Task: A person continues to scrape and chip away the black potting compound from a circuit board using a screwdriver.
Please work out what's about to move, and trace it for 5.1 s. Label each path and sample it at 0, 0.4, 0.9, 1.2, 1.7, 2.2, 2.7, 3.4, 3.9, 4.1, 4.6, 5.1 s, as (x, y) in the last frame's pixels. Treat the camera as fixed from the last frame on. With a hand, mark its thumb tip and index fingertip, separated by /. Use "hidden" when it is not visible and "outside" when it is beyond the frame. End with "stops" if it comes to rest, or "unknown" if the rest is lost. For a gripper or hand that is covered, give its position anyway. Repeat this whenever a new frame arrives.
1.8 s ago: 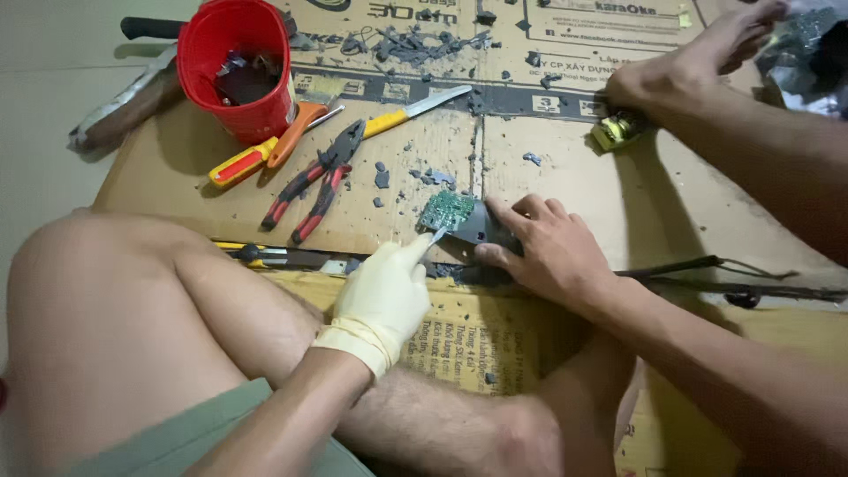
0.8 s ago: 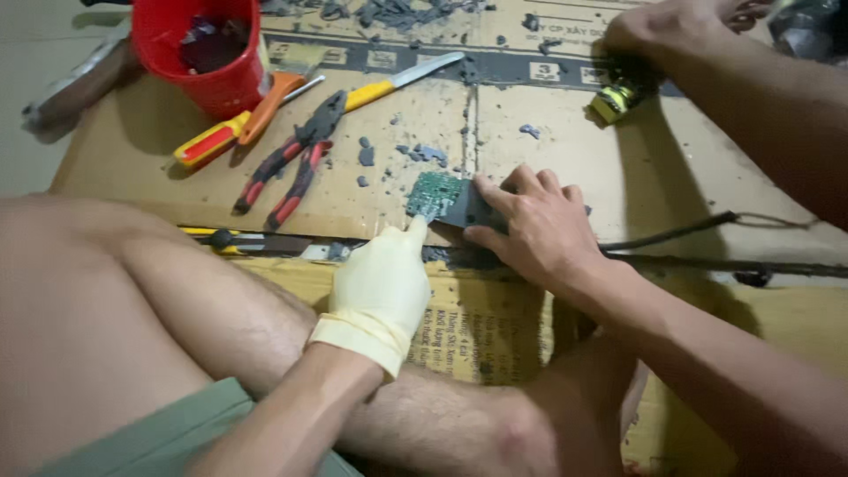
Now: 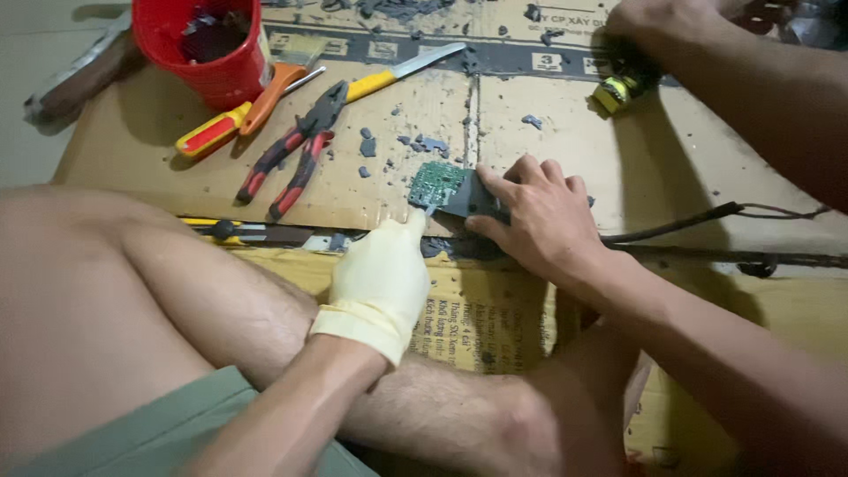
small flat-blade metal screwdriver: (429, 212) (415, 207) (415, 212) (422, 215) (427, 214) (416, 206) (410, 196) (415, 199) (425, 206) (425, 207) (432, 211) (437, 215)
left hand: (396, 248)/(421, 228) (386, 244)/(405, 226) (388, 244)/(408, 224) (396, 244)/(412, 233) (402, 241)/(420, 237) (399, 231)/(408, 219) (385, 229)/(405, 218) (392, 231)/(407, 196) (403, 227)/(412, 211) (398, 235)/(414, 211) (411, 226)/(412, 236) (430, 227)/(430, 237)

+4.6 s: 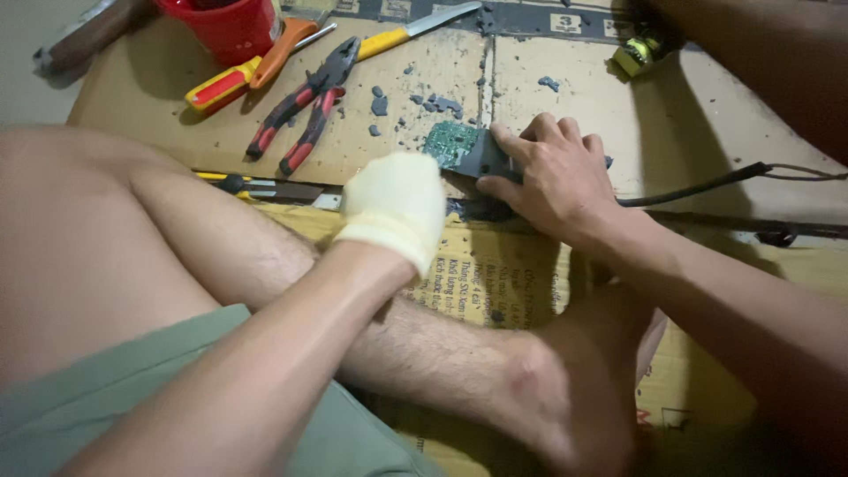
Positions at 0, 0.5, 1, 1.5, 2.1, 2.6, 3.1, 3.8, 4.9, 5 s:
small flat-blade metal screwdriver: (443, 170) (449, 176) (437, 174) (431, 142) hidden hidden (430, 162) (416, 168) stops
left hand: (423, 183)/(424, 194) (442, 188)/(441, 199) (430, 180)/(437, 175) (423, 184)/(425, 167) (416, 163)/(407, 156) (435, 167)/(434, 163) (421, 194)/(422, 181) (397, 179)/(403, 188) (392, 187)/(400, 204) (401, 175)/(399, 200)

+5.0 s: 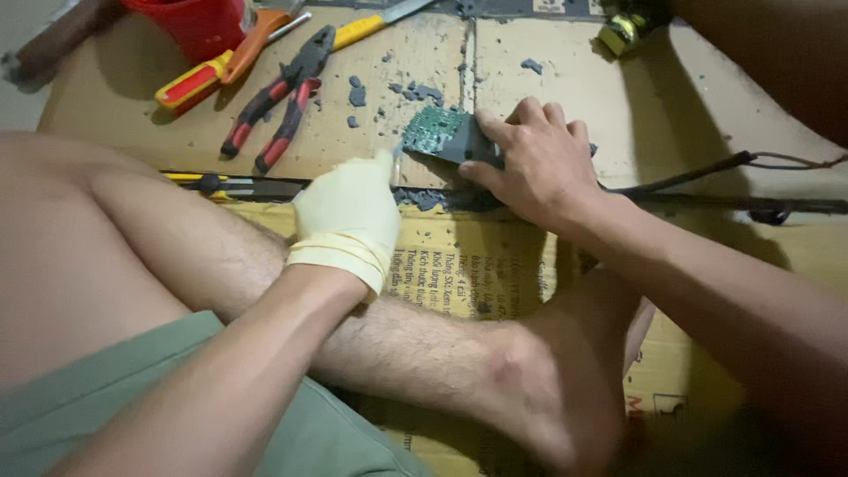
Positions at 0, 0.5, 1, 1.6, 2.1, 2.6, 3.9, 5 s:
small flat-blade metal screwdriver: (396, 159) (399, 160) (401, 153) (416, 144) hidden hidden (420, 140) (412, 143)
left hand: (376, 166)/(377, 192) (393, 175)/(396, 183) (394, 178)/(409, 143) (403, 168)/(433, 144) (418, 171)/(427, 171) (431, 167)/(429, 149) (402, 185)/(416, 148) (388, 179)/(405, 172)
right hand: (463, 170)/(480, 116) (464, 172)/(479, 122) (457, 160)/(504, 132) (451, 162)/(496, 134) (453, 163)/(496, 132) (458, 160)/(500, 123) (456, 165)/(499, 127) (456, 162)/(504, 130)

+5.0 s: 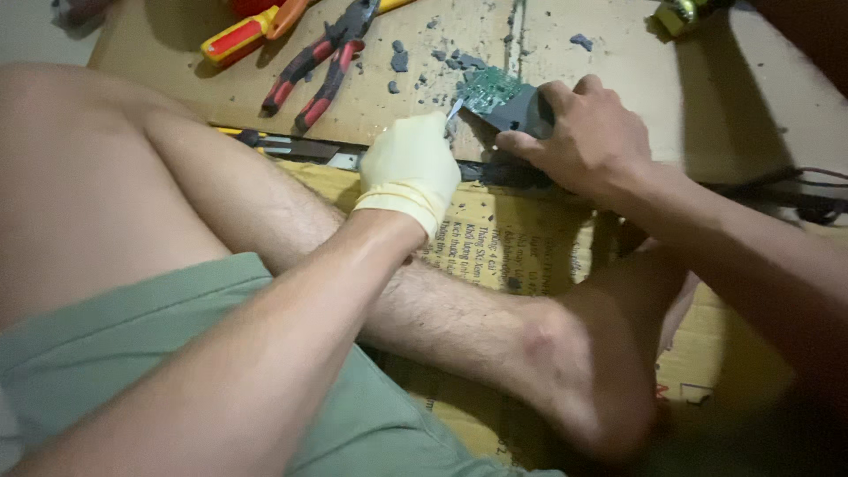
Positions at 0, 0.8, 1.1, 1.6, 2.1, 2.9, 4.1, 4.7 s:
green circuit board in dark potting compound: (522, 110) (510, 121) (490, 121) (490, 125) (490, 124) (504, 123) (513, 126) (512, 126)
small flat-blade metal screwdriver: (452, 114) (448, 146) (440, 137) (438, 128) (435, 127) (429, 125) (472, 147) (486, 141)
left hand: (425, 149)/(442, 145) (434, 158)/(436, 182) (428, 157)/(445, 147) (428, 148)/(450, 141) (445, 142)/(440, 152) (424, 135)/(428, 163) (461, 164)/(478, 147) (485, 169)/(493, 156)
right hand: (496, 135)/(547, 106) (501, 156)/(518, 103) (476, 146)/(476, 104) (478, 150)/(488, 97) (479, 150)/(487, 104) (484, 138)/(491, 129) (502, 170)/(528, 99) (508, 167)/(532, 114)

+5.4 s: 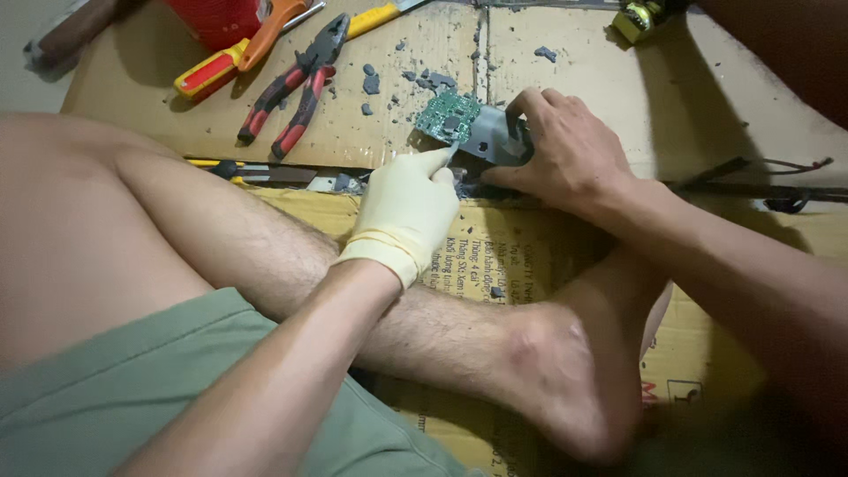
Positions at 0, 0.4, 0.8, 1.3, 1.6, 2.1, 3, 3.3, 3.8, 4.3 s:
green circuit board in dark potting compound: (490, 133) (492, 132) (493, 131) (491, 132) (495, 127) (513, 116) (491, 116) (488, 121) (487, 120) (501, 115)
small flat-blade metal screwdriver: (450, 154) (455, 157) (462, 153) (463, 150) (466, 143) (443, 128) (408, 107) (431, 131) (445, 136) (418, 137)
left hand: (440, 173)/(456, 156) (446, 175)/(462, 162) (456, 178)/(476, 179) (470, 168)/(473, 154) (481, 156)/(474, 138) (437, 149)/(451, 130) (398, 133)/(411, 144) (422, 151)/(420, 161) (443, 158)/(440, 172) (415, 190)/(413, 167)
right hand: (483, 178)/(518, 119) (479, 176)/(518, 124) (481, 172)/(513, 118) (496, 167)/(516, 121) (515, 151)/(523, 121) (501, 114)/(514, 133) (478, 145)/(517, 121) (475, 155)/(511, 122) (475, 153)/(510, 116) (470, 151)/(536, 119)

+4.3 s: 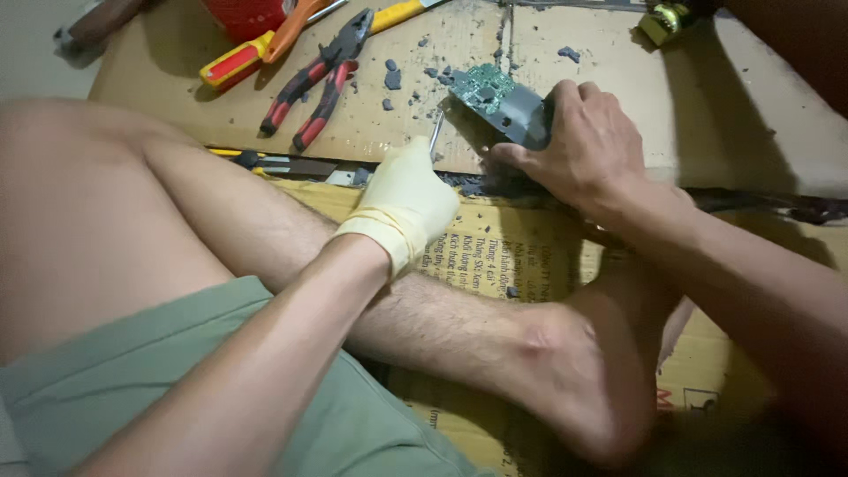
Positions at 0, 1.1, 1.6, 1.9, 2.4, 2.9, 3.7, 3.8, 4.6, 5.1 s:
green circuit board in dark potting compound: (519, 114) (509, 132) (505, 127) (505, 120) (500, 125) (500, 124) (508, 121) (513, 120) stops
small flat-blade metal screwdriver: (435, 134) (473, 138) (471, 137) (471, 136) (472, 137) hidden hidden hidden hidden hidden
left hand: (430, 187)/(428, 164) (468, 155)/(473, 158) (478, 163)/(471, 164) (478, 157)/(477, 161) (480, 160)/(481, 167) (503, 155)/(473, 153) (507, 150)/(486, 164) (505, 151)/(487, 163) (520, 136)/(481, 139) (516, 128)/(462, 140)
right hand: (487, 150)/(554, 119) (510, 122)/(541, 133) (504, 132)/(533, 133) (501, 132)/(533, 138) (502, 135)/(533, 139) (512, 133)/(530, 146) (532, 132)/(543, 144) (543, 134)/(548, 145) (539, 135)/(544, 139) (517, 131)/(545, 143)

